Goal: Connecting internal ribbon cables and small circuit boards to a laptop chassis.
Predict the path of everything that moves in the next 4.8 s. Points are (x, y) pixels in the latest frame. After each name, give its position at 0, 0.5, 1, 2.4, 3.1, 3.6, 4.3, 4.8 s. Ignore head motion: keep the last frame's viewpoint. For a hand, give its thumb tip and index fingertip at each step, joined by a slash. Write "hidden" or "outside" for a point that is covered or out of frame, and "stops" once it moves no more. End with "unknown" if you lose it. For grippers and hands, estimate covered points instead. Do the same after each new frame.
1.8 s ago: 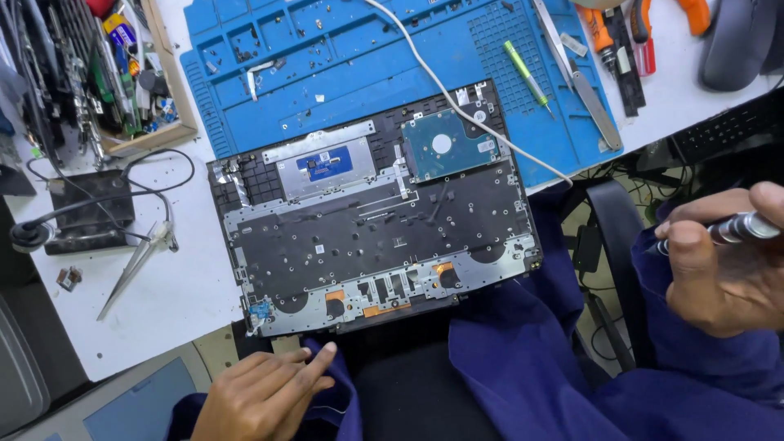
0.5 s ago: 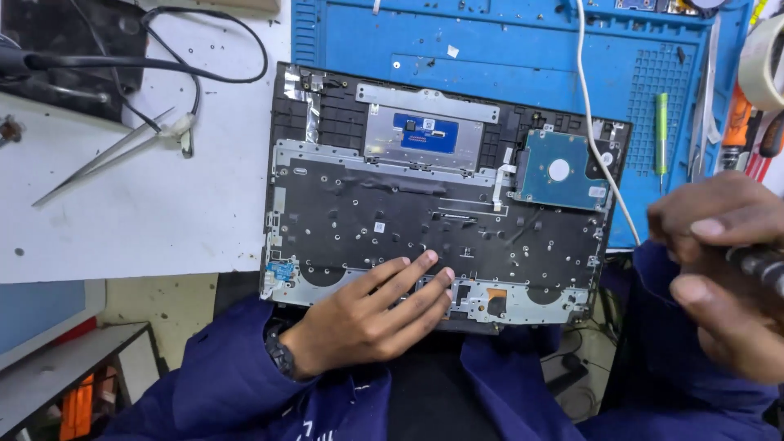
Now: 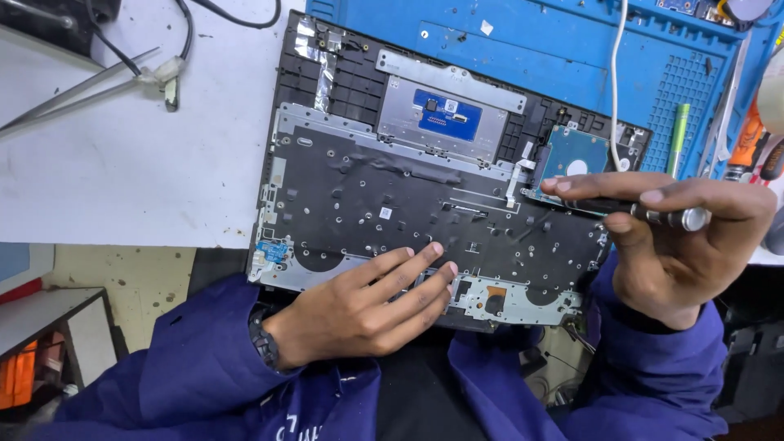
black and silver precision screwdriver: (627, 209) (606, 204) (597, 203) (584, 208) (756, 246) (750, 241) (732, 239) (718, 237)
left hand: (435, 296)/(446, 288) (436, 296)/(446, 287) (437, 295)/(446, 287) (436, 294)/(445, 285) (440, 301)/(451, 288) (449, 298)/(467, 285) stops
right hand: (615, 225)/(650, 204) (591, 212)/(626, 200) (553, 218)/(624, 201) (598, 226)/(594, 194) outside/(748, 241) (721, 238)/outside (709, 229)/(768, 237) (685, 223)/(758, 230)

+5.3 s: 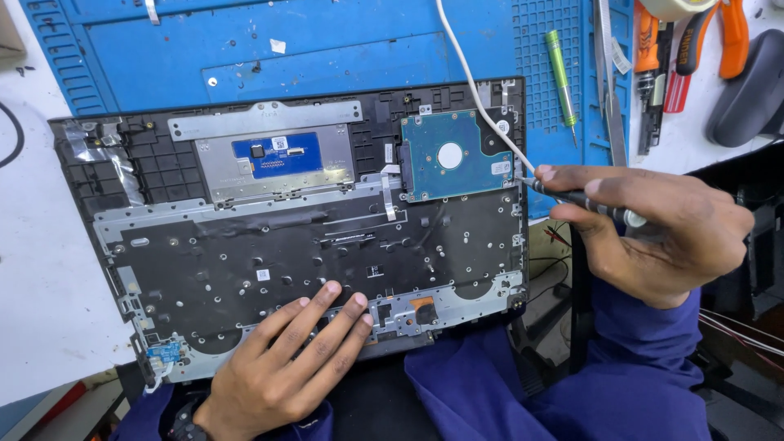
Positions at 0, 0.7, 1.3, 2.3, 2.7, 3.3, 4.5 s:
black and silver precision screwdriver: (584, 200) (589, 197) (606, 108) (585, 114) (588, 109) (524, 100) (445, 95)
right hand: (547, 200)/(585, 189) (564, 183)/(578, 179) (599, 99)/(648, 64) (574, 105)/(589, 96) (540, 113)/(605, 89) (510, 102)/(569, 68) (444, 113)/(454, 56)

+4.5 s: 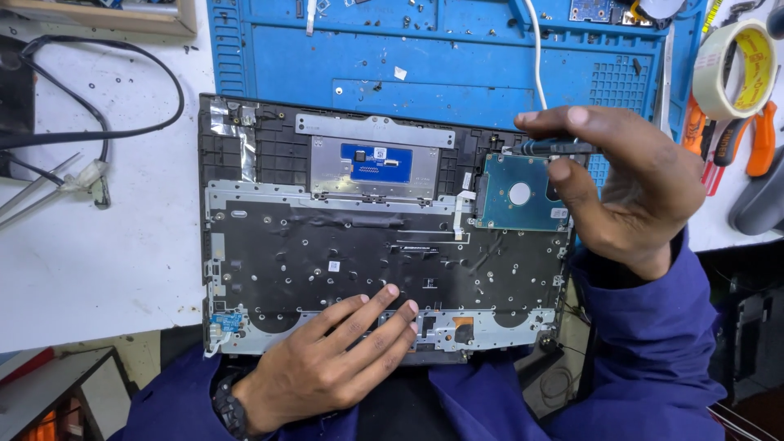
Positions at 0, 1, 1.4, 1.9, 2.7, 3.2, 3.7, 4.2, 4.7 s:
black and silver precision screwdriver: (559, 146) (565, 154) (551, 141) (561, 146) (567, 147) (557, 153) (735, 203) (625, 368) hidden
left hand: (398, 342)/(413, 327) (399, 341)/(413, 327) (397, 342)/(412, 328) (398, 344)/(411, 328) (401, 347)/(411, 329) (403, 347)/(413, 328) (400, 351)/(411, 334) (394, 364)/(415, 345) (413, 356)/(433, 334)
right hand: (550, 159)/(579, 118) (550, 152)/(582, 122) (545, 146)/(577, 112) (520, 145)/(589, 120) (535, 145)/(590, 118) (541, 146)/(559, 135) (738, 208)/(775, 176) (619, 322)/(628, 306) (566, 282)/(572, 248)

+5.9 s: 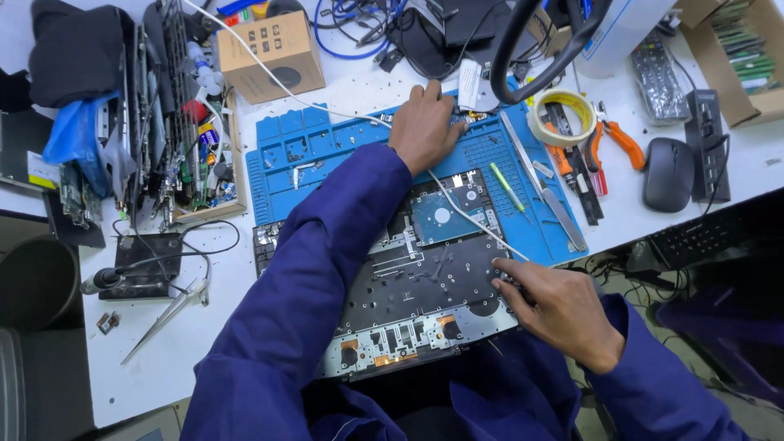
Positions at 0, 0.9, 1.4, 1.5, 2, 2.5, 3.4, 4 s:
black and silver precision screwdriver: hidden (590, 319) (588, 337) (584, 336) (568, 330) (537, 345) (538, 373) (531, 361)
small blue USB circuit board with ribbon cable: (458, 114) (489, 362) (513, 310) (516, 311) (513, 307) (512, 324) (489, 350) (503, 348)
left hand: (466, 124)/(448, 110) (489, 374)/(481, 379) (511, 328)/(509, 335) (512, 325)/(512, 325) (509, 331)/(503, 338) (506, 359)/(514, 358) (463, 382)/(480, 378) (495, 374)/(499, 373)
right hand: (497, 287)/(496, 263) (558, 304)/(565, 288) (562, 324)/(563, 312) (559, 322)/(558, 310) (544, 317)/(544, 310) (524, 339)/(520, 326) (498, 360)/(521, 349) (512, 346)/(518, 339)

